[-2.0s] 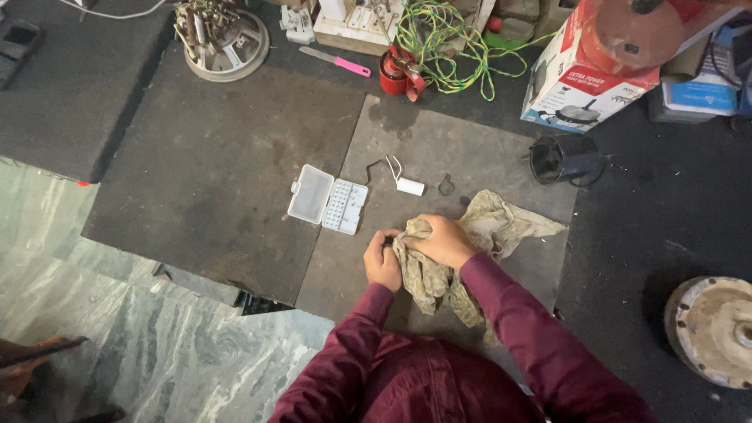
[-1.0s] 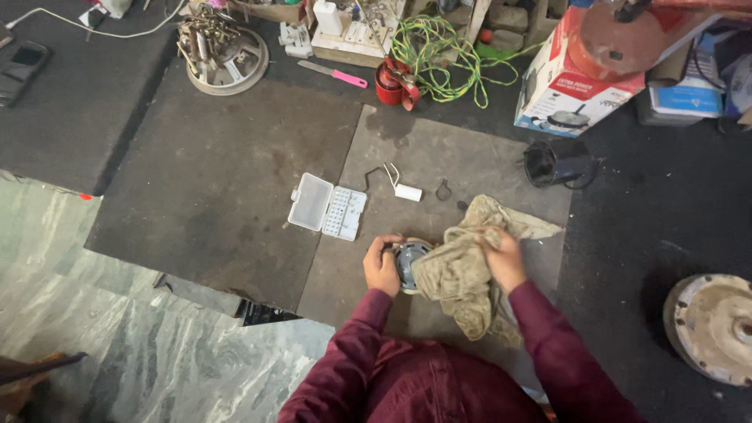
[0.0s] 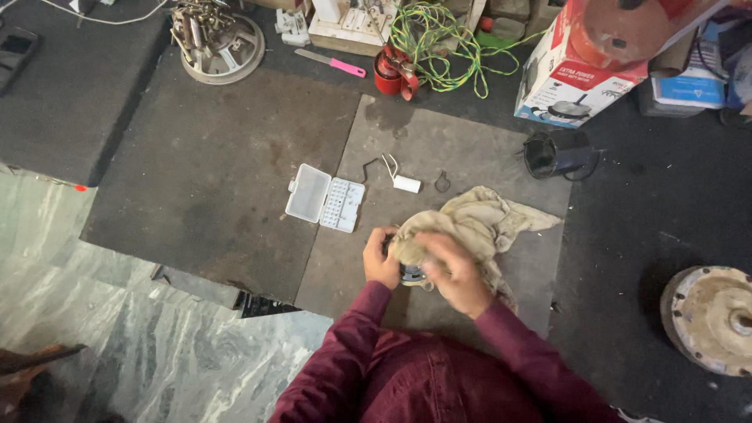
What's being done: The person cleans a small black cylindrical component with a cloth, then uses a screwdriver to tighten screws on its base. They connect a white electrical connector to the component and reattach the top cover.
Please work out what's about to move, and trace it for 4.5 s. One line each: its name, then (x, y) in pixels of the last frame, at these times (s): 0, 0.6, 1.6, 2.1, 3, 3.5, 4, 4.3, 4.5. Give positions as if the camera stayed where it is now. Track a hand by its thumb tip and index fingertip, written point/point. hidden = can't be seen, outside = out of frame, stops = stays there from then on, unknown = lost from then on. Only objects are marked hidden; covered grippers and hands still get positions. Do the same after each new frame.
small black cylindrical motor: (412, 266) (408, 260) (408, 260) (408, 260) (407, 258) (407, 258) (439, 241) (442, 240) (441, 234)
dirty beige cloth: (472, 235) (477, 245) (480, 247) (480, 248) (478, 249) (474, 246) (468, 257) (470, 261) (478, 259)
left hand: (396, 240)/(395, 233) (394, 240)/(397, 234) (392, 238)/(397, 233) (393, 239)/(396, 235) (393, 239)/(397, 235) (393, 238)/(398, 234) (425, 228)/(428, 219) (427, 226)/(431, 215) (444, 244)/(426, 209)
right hand: (426, 263)/(424, 238) (408, 255)/(421, 250) (411, 263)/(408, 250) (411, 263)/(415, 252) (406, 264)/(413, 253) (411, 262)/(414, 249) (476, 221)/(472, 223) (483, 220)/(478, 220) (507, 215)/(497, 225)

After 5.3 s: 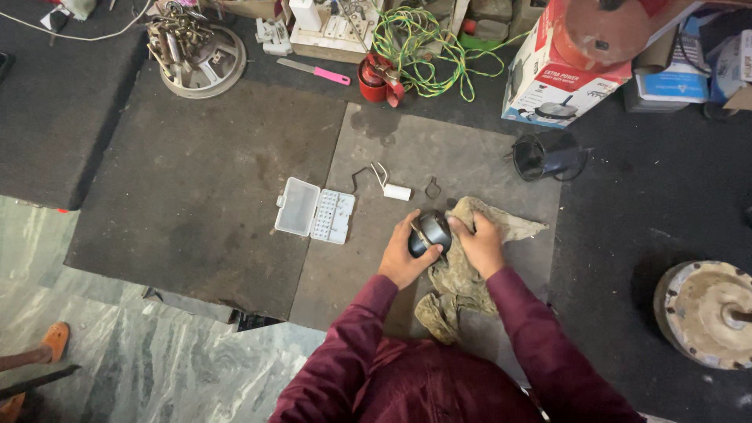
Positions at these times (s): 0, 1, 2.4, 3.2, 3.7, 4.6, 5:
right hand: (450, 220)/(461, 216) (489, 212)/(486, 203) (449, 223)/(458, 216) (461, 234)/(463, 222) (465, 238)/(457, 226) (458, 229)/(452, 223) (458, 233)/(456, 222)

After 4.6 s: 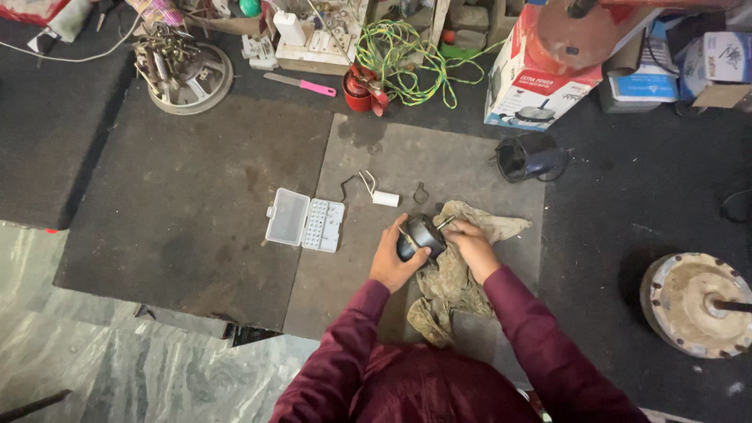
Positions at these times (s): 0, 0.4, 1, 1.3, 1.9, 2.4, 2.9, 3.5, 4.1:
left hand: (427, 253)/(403, 214) (428, 254)/(404, 215) (427, 253)/(393, 216) (427, 250)/(392, 227) (424, 244)/(384, 232) (423, 245)/(391, 241) (423, 246)/(392, 242) (423, 246)/(395, 239) (423, 246)/(396, 235)
right hand: (447, 233)/(442, 226) (448, 236)/(446, 226) (454, 218)/(449, 216) (452, 217)/(452, 217) (441, 218)/(444, 214) (464, 214)/(459, 208) (450, 221)/(449, 217) (454, 217)/(451, 214) (442, 222)/(451, 216)

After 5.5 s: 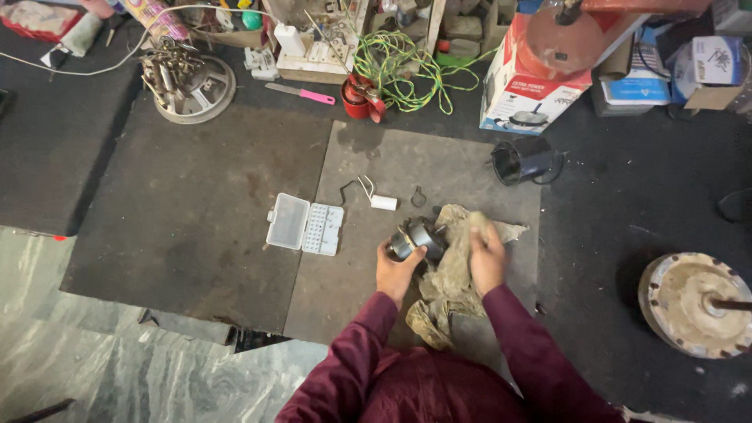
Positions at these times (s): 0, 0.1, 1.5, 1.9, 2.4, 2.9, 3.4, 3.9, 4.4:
small black cylindrical motor: (416, 241) (416, 243) (425, 234) (433, 244) stops
left hand: (422, 251)/(394, 240) (422, 250)/(395, 239) (393, 239)/(395, 233) (421, 250)/(409, 245) (423, 240)/(412, 240) (433, 231)/(419, 231) (435, 235)/(425, 221) stops
right hand: (468, 234)/(470, 223) (455, 236)/(458, 224) (438, 246)/(449, 220) (461, 230)/(451, 228) (476, 223)/(487, 224) (451, 238)/(447, 216) (451, 238)/(448, 223) (463, 238)/(463, 217) (456, 236)/(461, 224)

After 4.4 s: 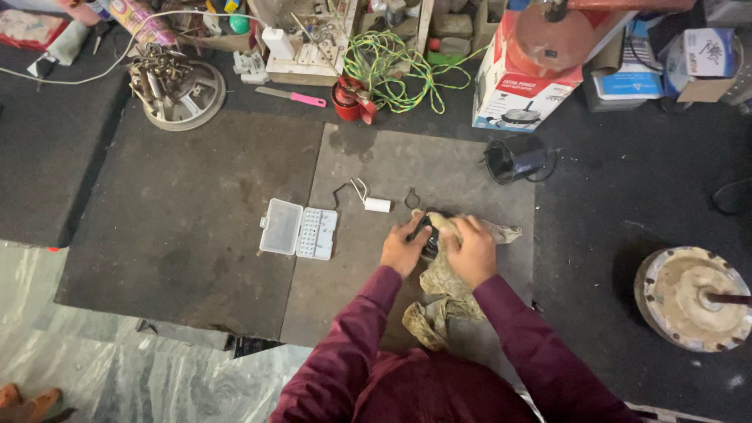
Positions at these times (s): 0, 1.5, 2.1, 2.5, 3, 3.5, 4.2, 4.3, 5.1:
small black cylindrical motor: (429, 236) (430, 229) (428, 230) (426, 230) (425, 230) (426, 225) (432, 223) (427, 221) (441, 230)
dirty beige cloth: (448, 276) (455, 269) (452, 275) (449, 272) (451, 267) (447, 273) (462, 270) (462, 268) (464, 284)
left hand: (428, 231)/(420, 213) (424, 227)/(411, 212) (426, 232)/(414, 215) (421, 235)/(407, 218) (408, 244)/(405, 205) (411, 241)/(413, 207) (442, 248)/(424, 209) (440, 244)/(414, 208) (448, 256)/(435, 220)
right hand: (449, 230)/(454, 218) (463, 218)/(456, 210) (440, 235)/(438, 215) (446, 223)/(452, 207) (465, 216)/(470, 208) (442, 253)/(437, 234) (478, 220)/(496, 215) (478, 225)/(492, 211) (451, 213)/(448, 204)

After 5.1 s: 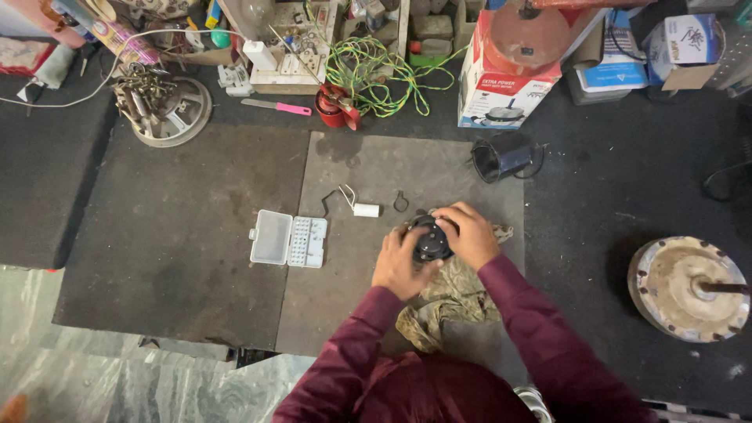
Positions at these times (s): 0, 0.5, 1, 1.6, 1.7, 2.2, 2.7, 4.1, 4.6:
small black cylindrical motor: (430, 239) (428, 251) (430, 254) (429, 255) (429, 256) (429, 254) (430, 257) (380, 269) (387, 272)
dirty beige cloth: (456, 288) (456, 288) (456, 288) (456, 288) (456, 288) (456, 288) (456, 288) (464, 276) (487, 280)
left hand: (438, 265)/(423, 229) (433, 242)/(420, 224) (437, 243)/(416, 209) (435, 243)/(416, 216) (434, 243)/(417, 218) (433, 245)/(415, 217) (435, 258)/(409, 222) (375, 265)/(353, 255) (385, 266)/(365, 245)
right hand: (440, 221)/(436, 211) (440, 239)/(439, 230) (442, 238)/(440, 231) (444, 244)/(434, 234) (444, 243)/(435, 232) (441, 240)/(436, 230) (438, 248)/(432, 238) (439, 281)/(457, 257) (462, 280)/(476, 261)

